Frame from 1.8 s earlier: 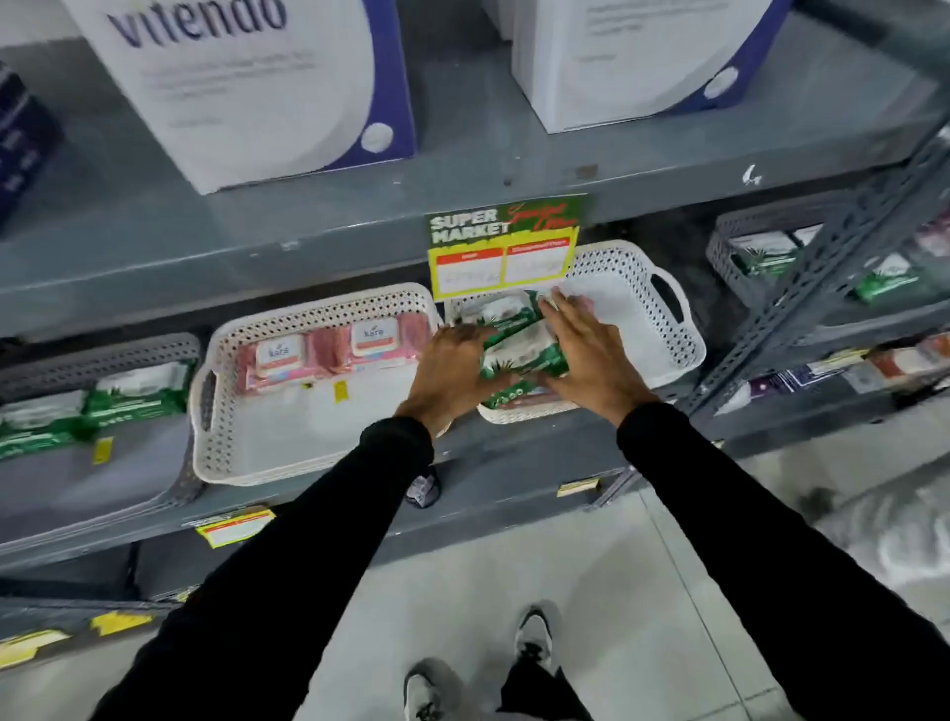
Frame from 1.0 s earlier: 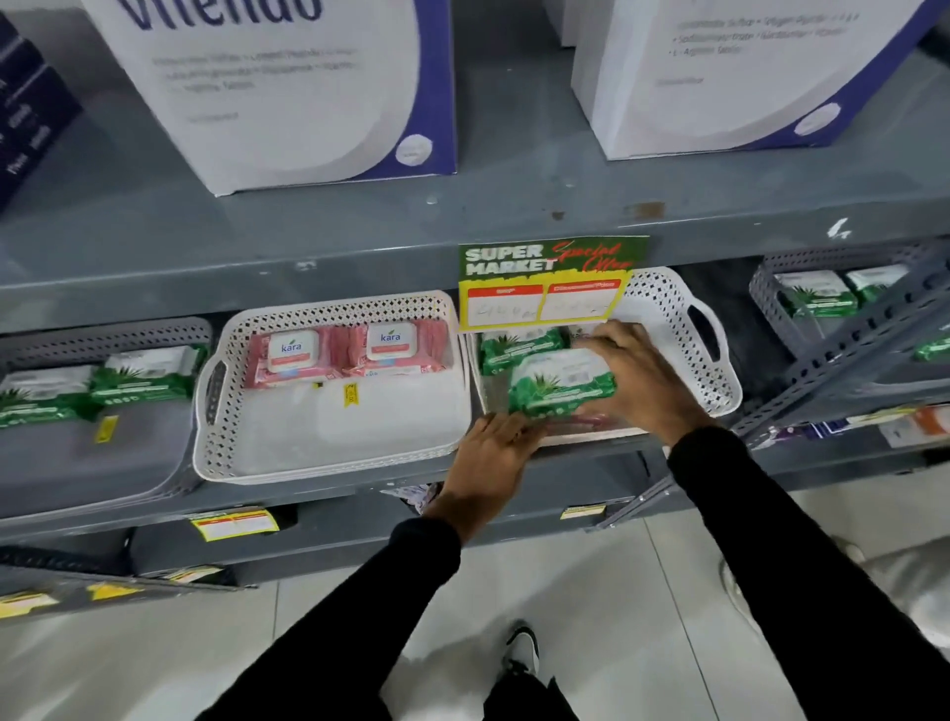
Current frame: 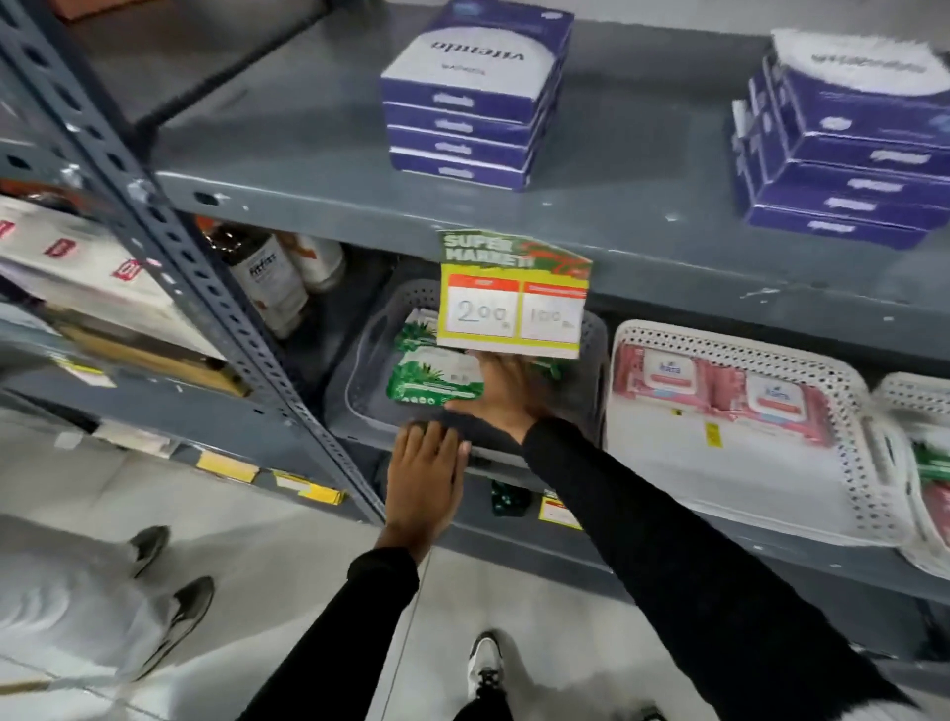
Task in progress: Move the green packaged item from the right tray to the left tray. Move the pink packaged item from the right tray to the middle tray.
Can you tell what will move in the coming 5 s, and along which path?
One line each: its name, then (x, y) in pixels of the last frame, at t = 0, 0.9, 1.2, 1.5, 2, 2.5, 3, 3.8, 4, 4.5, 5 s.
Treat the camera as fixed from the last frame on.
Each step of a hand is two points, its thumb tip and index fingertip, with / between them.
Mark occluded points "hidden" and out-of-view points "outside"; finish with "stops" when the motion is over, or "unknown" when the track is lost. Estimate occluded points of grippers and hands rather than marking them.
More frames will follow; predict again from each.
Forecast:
green wet wipes pack: (439, 376) (413, 387) stops
pink Kara wipes pack: (940, 510) (940, 510) (940, 510) outside (923, 479) (657, 415) (677, 419) stops
green wet wipes pack: (932, 459) (932, 459) (932, 459) (932, 459) (932, 459) (932, 459) (932, 459) outside (822, 384) (511, 383) (512, 392)
left hand: (454, 438)/(446, 444) (761, 489)/(746, 472) (880, 548)/(848, 527) (833, 557)/(836, 545) (786, 506)/(767, 503) (704, 499)/(685, 505) (865, 542)/(830, 515) (874, 510)/(848, 488) (720, 439)/(704, 424) (490, 432)/(478, 445) (593, 442)/(582, 430)
right hand: (443, 405)/(468, 351) (807, 441)/(827, 395) outside outside outside (657, 458)/(674, 392) (892, 457)/(931, 396) outside (811, 424)/(849, 375) (504, 420)/(521, 353) (577, 400)/(605, 339)

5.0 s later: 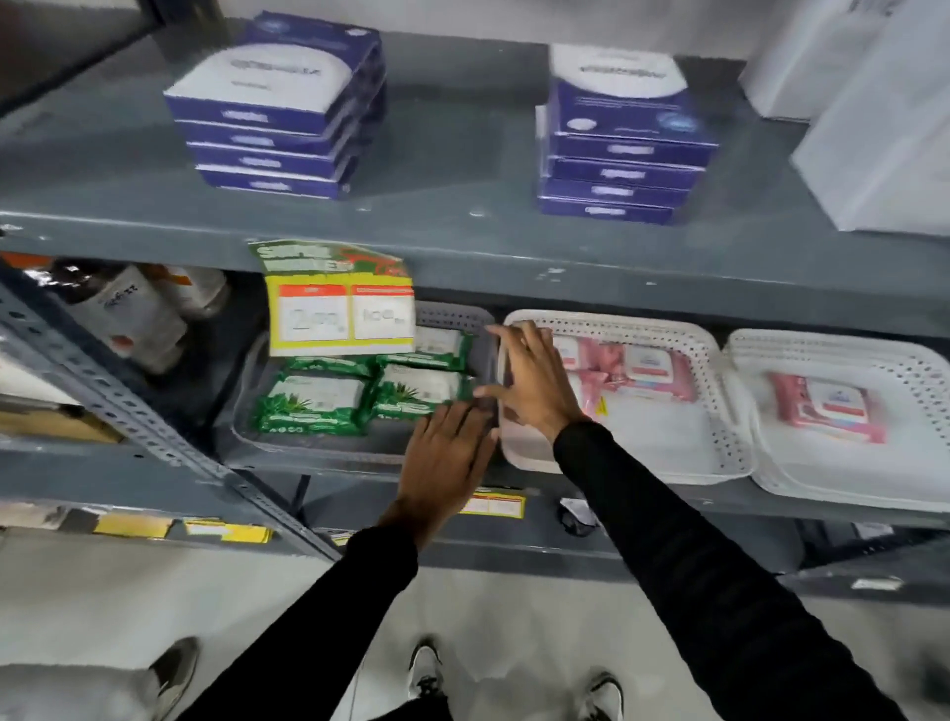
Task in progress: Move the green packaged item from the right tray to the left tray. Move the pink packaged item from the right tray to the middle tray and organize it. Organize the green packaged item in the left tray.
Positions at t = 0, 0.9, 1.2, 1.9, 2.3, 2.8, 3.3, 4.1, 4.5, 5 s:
pink Kara wipes pack: (579, 395) (579, 395) (579, 395) (579, 395) (579, 395) (567, 398) (566, 413) stops
pink Kara wipes pack: (828, 406) (810, 412) (805, 382) (638, 405) (648, 409) (645, 411) (646, 422) (640, 419) (642, 423) (659, 424)
left hand: (488, 429)/(480, 420) (745, 467)/(720, 467) (739, 468)/(711, 463) (636, 468)/(618, 474) (645, 456)/(625, 456) (568, 427)/(573, 374) (561, 428)/(573, 384) (593, 380)/(583, 350) (589, 388)/(581, 360) (489, 363)/(486, 343)
right hand: (473, 392)/(493, 332) (815, 439)/(829, 393) (809, 405)/(829, 376) (640, 449)/(648, 379) (647, 452)/(663, 371) (651, 444)/(648, 383) (666, 446)/(650, 393) (639, 379)/(653, 349) (647, 386)/(652, 356) (508, 372)/(508, 342)

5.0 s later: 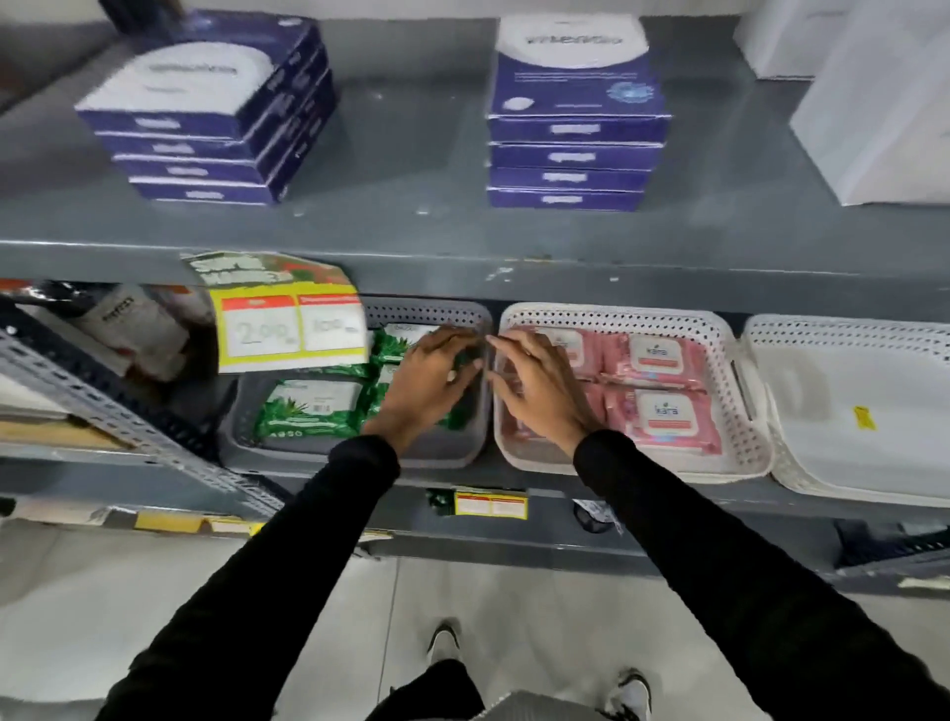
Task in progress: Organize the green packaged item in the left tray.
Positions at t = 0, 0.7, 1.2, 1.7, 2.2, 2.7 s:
left hand: (475, 361)/(473, 341) (328, 430)/(348, 377) (341, 397)/(334, 355) (323, 364)/(342, 342) (337, 367)/(342, 339) (340, 371)/(348, 342)
right hand: (494, 371)/(494, 338) (401, 423)/(412, 366) (381, 398)/(409, 361) (406, 367)/(418, 362) (380, 364)/(390, 349) (387, 380)/(407, 377)

